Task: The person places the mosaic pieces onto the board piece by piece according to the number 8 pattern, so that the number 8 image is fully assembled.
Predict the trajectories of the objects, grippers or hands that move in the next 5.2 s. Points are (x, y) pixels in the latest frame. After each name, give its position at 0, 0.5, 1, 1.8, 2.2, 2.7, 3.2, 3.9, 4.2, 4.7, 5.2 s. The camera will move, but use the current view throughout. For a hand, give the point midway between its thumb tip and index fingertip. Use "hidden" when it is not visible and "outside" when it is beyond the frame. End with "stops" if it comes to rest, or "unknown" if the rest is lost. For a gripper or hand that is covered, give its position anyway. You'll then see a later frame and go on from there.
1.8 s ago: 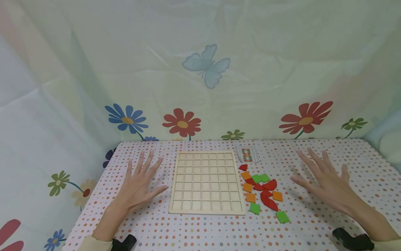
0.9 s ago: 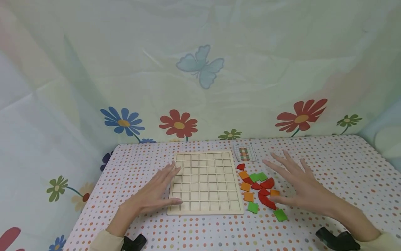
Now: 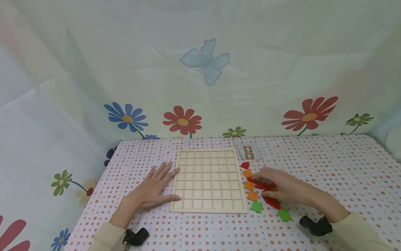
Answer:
red quarter-circle mosaic piece: (260, 186) (260, 185) (259, 186) (259, 185) (259, 186) (260, 187) (260, 187) (262, 185) (248, 173) (212, 158) (197, 159)
right hand: (263, 188) (265, 189) (264, 188) (265, 189) (266, 189) (267, 190) (267, 190) (265, 189) (252, 177) (219, 159) (204, 156)

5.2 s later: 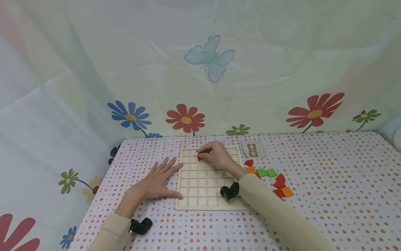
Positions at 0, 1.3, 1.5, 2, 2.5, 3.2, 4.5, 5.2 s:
orange square mosaic piece: hidden hidden hidden hidden hidden (257, 194) (252, 180) (213, 153)
right hand: (207, 154) (210, 156) (210, 157) (210, 159) (234, 196) (261, 196) (257, 183) (219, 156)

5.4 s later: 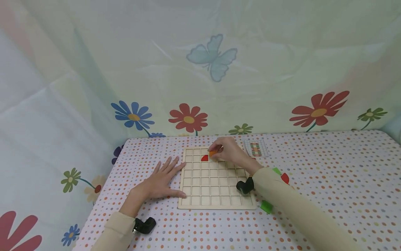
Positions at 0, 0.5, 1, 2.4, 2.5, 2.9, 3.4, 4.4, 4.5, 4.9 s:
red quarter-circle mosaic piece: (276, 198) (276, 198) (276, 198) (276, 198) (276, 198) (276, 198) (273, 196) (270, 191) (269, 185) (256, 176)
right hand: (219, 155) (218, 157) (218, 157) (255, 183) (263, 190) (280, 202) (278, 201) (274, 194) (272, 190) (259, 180)

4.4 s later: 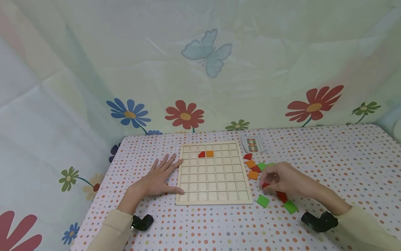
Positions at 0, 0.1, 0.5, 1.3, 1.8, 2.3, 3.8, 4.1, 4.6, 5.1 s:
red quarter-circle mosaic piece: (266, 186) (265, 180) (252, 172) (232, 155) (219, 150) (217, 153) stops
right hand: (270, 189) (268, 185) (255, 175) (238, 157) (227, 149) (225, 151) (244, 181) (264, 195) (269, 202) (269, 202)

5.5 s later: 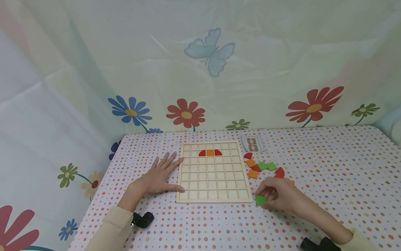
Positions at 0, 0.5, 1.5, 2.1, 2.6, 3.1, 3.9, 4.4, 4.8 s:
green square mosaic piece: (261, 200) (258, 197) (220, 158) stops
right hand: (268, 202) (264, 197) (227, 158) (227, 159) (226, 157) (226, 157) (236, 164) (285, 200) (293, 209)

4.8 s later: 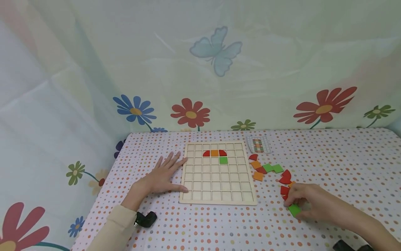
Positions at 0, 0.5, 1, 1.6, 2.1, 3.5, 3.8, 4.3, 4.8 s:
green square mosaic piece: (294, 209) (286, 209) (288, 211) (252, 180) (211, 159) (205, 160) stops
right hand: (299, 213) (292, 213) (293, 216) (256, 184) (218, 159) (211, 160) (211, 160) (213, 162) (248, 172)

